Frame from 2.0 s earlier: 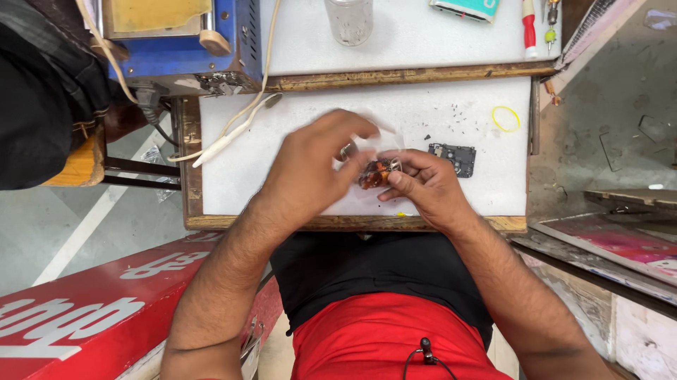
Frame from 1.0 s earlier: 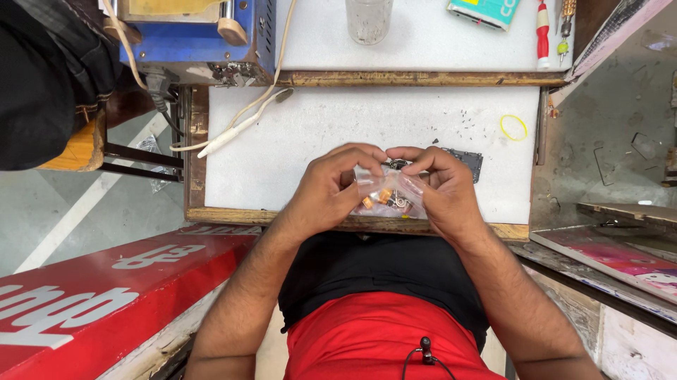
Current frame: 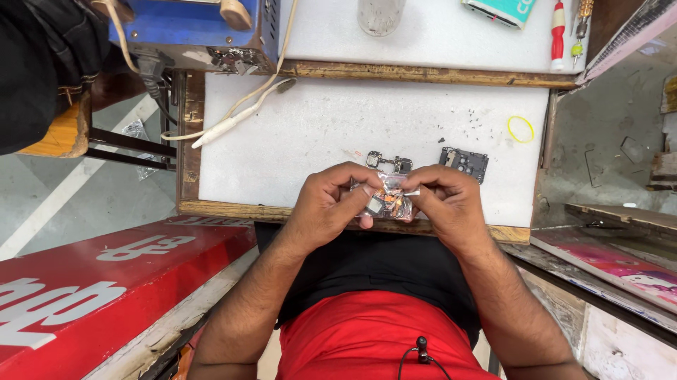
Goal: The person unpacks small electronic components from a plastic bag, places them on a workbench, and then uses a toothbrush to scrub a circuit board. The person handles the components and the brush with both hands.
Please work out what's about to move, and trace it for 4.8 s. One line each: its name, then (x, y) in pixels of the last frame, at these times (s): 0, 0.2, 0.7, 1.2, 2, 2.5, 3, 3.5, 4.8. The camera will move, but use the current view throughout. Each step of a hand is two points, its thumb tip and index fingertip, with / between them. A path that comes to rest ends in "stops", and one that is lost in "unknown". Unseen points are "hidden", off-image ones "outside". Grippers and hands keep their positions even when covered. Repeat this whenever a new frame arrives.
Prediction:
clear plastic bag of small components: (387, 198) (391, 193) (387, 175) hidden hidden hidden hidden hidden hidden
black phone cover plate: (463, 164) (463, 164) (463, 164) (463, 164) (463, 164) (463, 164) (477, 159) (480, 173) (469, 165)
left hand: (369, 188)/(380, 181) (367, 191)/(377, 188) (371, 175)/(376, 166) outside (317, 14)/outside (366, 4)/outside (364, 178)/(358, 165) (433, 152)/(433, 139) (430, 182)/(439, 163)
right hand: (410, 189)/(406, 182) (419, 185)/(410, 182) (411, 180)/(411, 167) (449, 166)/(444, 156) (457, 177)/(446, 173) (509, 173)/(513, 167) (464, 176)/(479, 145) (467, 178)/(477, 152) (474, 145)/(471, 137)

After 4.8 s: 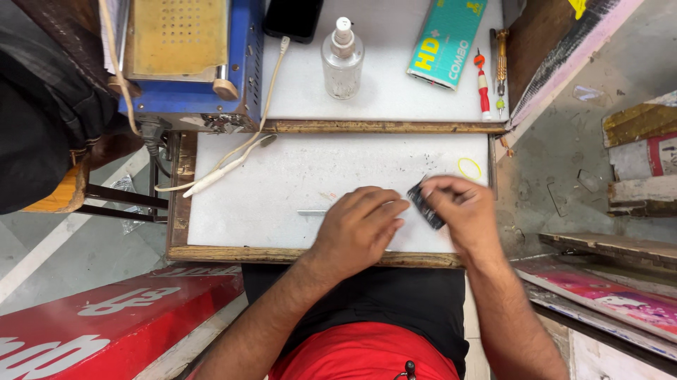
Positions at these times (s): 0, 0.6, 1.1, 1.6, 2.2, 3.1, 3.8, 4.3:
phone circuit board: (360, 206) (360, 206) (360, 206) (360, 206) (354, 226) (373, 244) (388, 205) (393, 212)
thin metal pry blade: (311, 212) (324, 226) (315, 208) (209, 152) (202, 130) (202, 130) hidden hidden
left hand: (394, 222)/(399, 205) (339, 214)/(339, 204) (314, 216)/(313, 200) (232, 138)/(222, 141) (348, 241)/(342, 199) (368, 270)/(362, 230) (206, 144)/(200, 140) (296, 216)/(293, 202)

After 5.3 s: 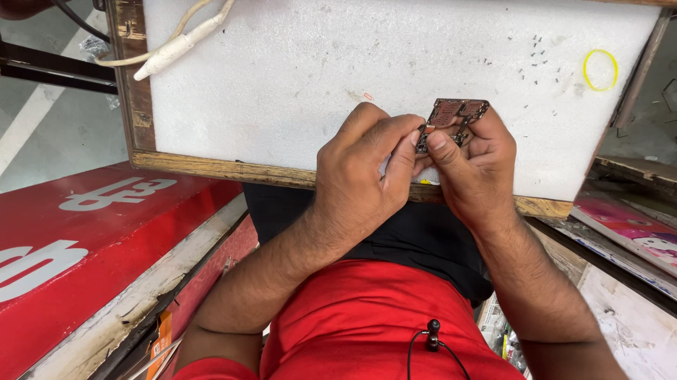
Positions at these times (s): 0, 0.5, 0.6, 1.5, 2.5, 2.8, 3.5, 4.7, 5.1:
phone circuit board: (453, 123) (449, 128) (450, 130) (468, 134) (466, 136) (467, 133) (467, 136) (466, 136) (461, 137)
left hand: (411, 133)/(414, 118) (412, 138)/(416, 131) (415, 140)/(418, 136) (418, 152)/(416, 138) (424, 147)/(428, 130) (425, 147)/(430, 131) (426, 153)/(427, 135) (425, 149)/(429, 136) (426, 147)/(428, 135)
right hand: (437, 136)/(435, 121) (433, 138)/(434, 129) (434, 140)/(434, 130) (462, 141)/(453, 143) (458, 144)/(457, 147) (458, 143)/(456, 147) (461, 145)/(457, 149) (457, 147)/(453, 151) (452, 149)/(449, 152)

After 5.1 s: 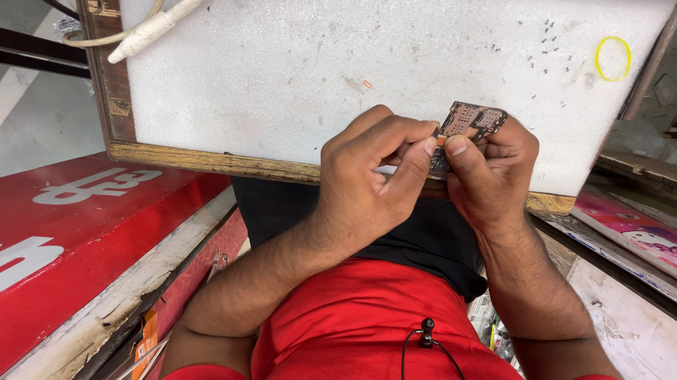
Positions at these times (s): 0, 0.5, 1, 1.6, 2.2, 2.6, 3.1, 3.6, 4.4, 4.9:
phone circuit board: (467, 131) (474, 133) (481, 131) (478, 125) (476, 125) (479, 121) (473, 130) (469, 130) (472, 125) (473, 125)
thin metal pry blade: hidden hidden (410, 174) (409, 170) hidden hidden hidden (410, 139) (424, 139) (408, 154)
left hand: (431, 142)/(434, 129) (439, 151)/(444, 138) (440, 155)/(438, 145) (435, 150)/(435, 138) (431, 145)/(431, 140) (433, 142)/(433, 138) (431, 148)/(432, 144) (406, 158)/(402, 119) (426, 142)/(432, 116) (431, 136)/(428, 126)
right hand: (457, 143)/(453, 146) (469, 143)/(463, 147) (477, 143)/(467, 145) (473, 139)/(465, 142) (467, 136)/(463, 146) (470, 133)/(462, 143) (469, 139)/(464, 142) (469, 136)/(462, 135) (463, 136)/(459, 140) (459, 137)/(459, 141)

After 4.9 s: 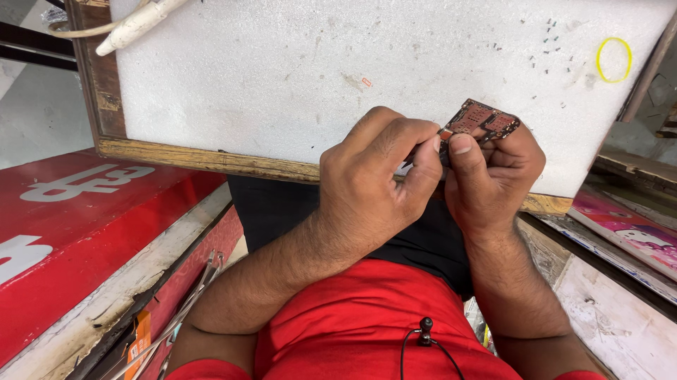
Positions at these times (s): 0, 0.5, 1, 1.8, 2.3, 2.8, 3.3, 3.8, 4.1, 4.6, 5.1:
phone circuit board: (476, 127) (476, 127) (469, 128) (453, 165) (423, 155) (434, 144) (483, 127) (528, 127) (505, 115) (516, 130) (541, 153)
thin metal pry blade: (413, 156) hidden hidden hidden hidden hidden outside hidden hidden hidden hidden
white toothbrush: (159, 11) (159, 11) (159, 11) (159, 11) (159, 11) (159, 11) (159, 11) outside (353, 139) (459, 185) (468, 191)
left hand: (435, 138)/(432, 129) (431, 138)/(432, 131) (433, 138)/(429, 138) (389, 159)/(402, 151) (398, 159)/(405, 150) (408, 153)/(412, 136) outside (217, 10)/outside (336, 144)/(341, 99) (421, 202)/(479, 164) (433, 208)/(500, 166)
right hand: (463, 139)/(462, 142) (462, 135)/(463, 139) (457, 138)/(455, 142) (435, 165)/(450, 161) (453, 149)/(468, 117) (460, 143)/(458, 94) (514, 109)/(503, 78) (591, 97)/(535, 69) (567, 86)/(539, 63) (572, 100)/(549, 77) (655, 104)/(554, 130)

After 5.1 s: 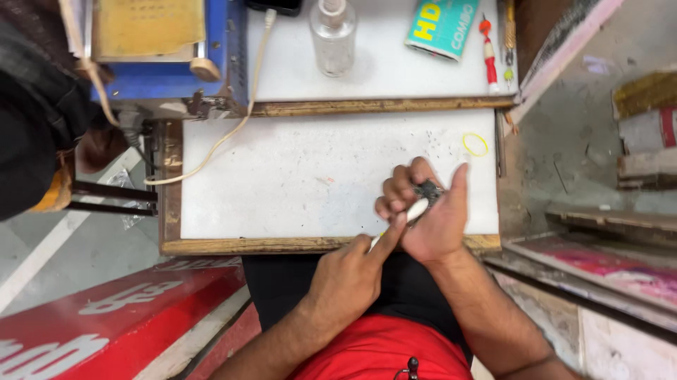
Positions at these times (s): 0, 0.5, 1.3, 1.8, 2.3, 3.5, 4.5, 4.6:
phone circuit board: (425, 196) (415, 205) (405, 204) (406, 209) (398, 212) (386, 220) (403, 201) (404, 204)
white toothbrush: (389, 229) (377, 211) (281, 2) (207, 171) (182, 209) (66, 224) (346, 314) (359, 320)
clear spray bottle: (333, 37) (333, 37) (333, 37) (233, 165) (218, 168) stops
left hand: (378, 249)/(404, 209) (372, 235)/(402, 202) (336, 52)/(293, 9) (255, 171)/(215, 137) (194, 211)/(191, 186) (191, 167)/(194, 143) (341, 284)/(364, 262) (364, 305)/(379, 267)
right hand: (474, 157)/(424, 181) (459, 170)/(406, 185) (445, 173)/(394, 190) (433, 175)/(394, 194) (420, 183)/(383, 197) (401, 202)/(366, 212) (429, 171)/(408, 180) (431, 171)/(410, 185)

